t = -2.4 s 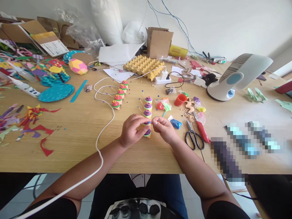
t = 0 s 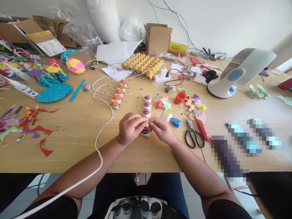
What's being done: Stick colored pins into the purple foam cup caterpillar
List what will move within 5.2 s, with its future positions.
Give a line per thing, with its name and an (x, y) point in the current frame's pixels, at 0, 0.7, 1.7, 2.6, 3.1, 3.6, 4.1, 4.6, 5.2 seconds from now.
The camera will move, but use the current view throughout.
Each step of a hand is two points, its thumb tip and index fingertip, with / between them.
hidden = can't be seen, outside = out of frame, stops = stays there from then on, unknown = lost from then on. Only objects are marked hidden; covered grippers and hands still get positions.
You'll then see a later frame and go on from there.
toothpick pin with blue ball tip: (149, 122) (149, 121) (149, 120) (149, 119) (156, 116) (154, 115) (154, 117) (154, 119) (154, 119)
left hand: (146, 122)/(148, 119) (147, 120)/(148, 120) (146, 118)/(147, 119) (145, 118)/(148, 117) (147, 124)/(149, 122) (159, 149)/(161, 148) (147, 139)/(148, 138) (134, 118)/(137, 117) (127, 108)/(129, 108)
right hand: (149, 123)/(146, 125) (149, 122)/(147, 124) (150, 121)/(149, 124) (151, 121)/(150, 123) (158, 115)/(155, 115) (156, 114)/(154, 113) (156, 115)/(155, 115) (155, 117)/(154, 118) (154, 117)/(154, 119)

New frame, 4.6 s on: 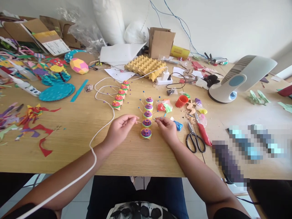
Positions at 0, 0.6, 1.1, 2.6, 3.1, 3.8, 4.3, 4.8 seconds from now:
left hand: (136, 120)/(138, 120) (129, 110)/(130, 110) (136, 120)/(139, 115) (143, 127)/(146, 119) stops

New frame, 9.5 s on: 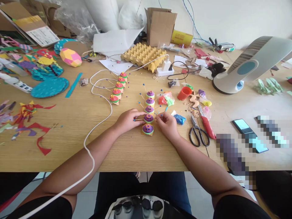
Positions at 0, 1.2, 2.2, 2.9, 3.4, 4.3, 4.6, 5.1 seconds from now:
left hand: (145, 122)/(147, 114) (146, 121)/(147, 114) (143, 122)/(142, 117) (142, 118)/(142, 118) (142, 118)/(142, 118) (142, 121)/(142, 116) (140, 117)/(137, 110) (125, 105)/(124, 101)
right hand: (157, 117)/(157, 119) (155, 118)/(156, 120) (156, 120)/(157, 119) (157, 119)/(157, 120) (157, 119)/(156, 119) (156, 120)/(156, 118) (163, 124)/(158, 112) (155, 128)/(157, 119)

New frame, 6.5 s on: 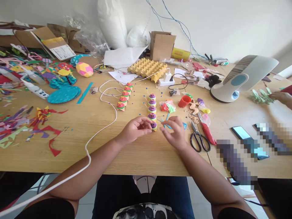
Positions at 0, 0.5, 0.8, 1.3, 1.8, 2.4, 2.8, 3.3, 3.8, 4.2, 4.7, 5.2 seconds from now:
left hand: (152, 130)/(151, 124) (154, 133)/(154, 127) (155, 135)/(155, 132) (152, 135)/(152, 135) (149, 156)/(147, 154) (148, 155)/(147, 153) (149, 155)/(147, 153) (149, 155)/(147, 153) (149, 153)/(148, 152) (148, 137)/(148, 137) (148, 131)/(147, 133) (149, 131)/(148, 133)
right hand: (161, 126)/(161, 123) (154, 135)/(151, 132) (155, 134)/(152, 132) (154, 135)/(152, 126) (190, 97)/(188, 96) (182, 106)/(186, 103) unknown

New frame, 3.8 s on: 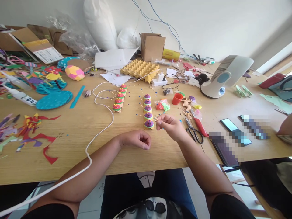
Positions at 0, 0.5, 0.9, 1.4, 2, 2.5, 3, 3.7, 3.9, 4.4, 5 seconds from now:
left hand: (149, 149)/(147, 149) (147, 134)/(146, 135) (147, 130)/(145, 131) (147, 130)/(146, 131) (147, 130)/(146, 131) (147, 131)/(147, 131) (148, 131)/(148, 131) (150, 129)/(150, 129) (150, 128)/(149, 129) (148, 127)/(149, 128) (148, 128)/(149, 126)
right hand: (157, 122)/(156, 122) (154, 125)/(150, 124) (157, 124)/(157, 125) (157, 123)/(159, 125) (157, 125)/(159, 127) (154, 126)/(156, 127) (153, 125)/(156, 127) (153, 125)/(156, 126) (153, 126)/(156, 126) stops

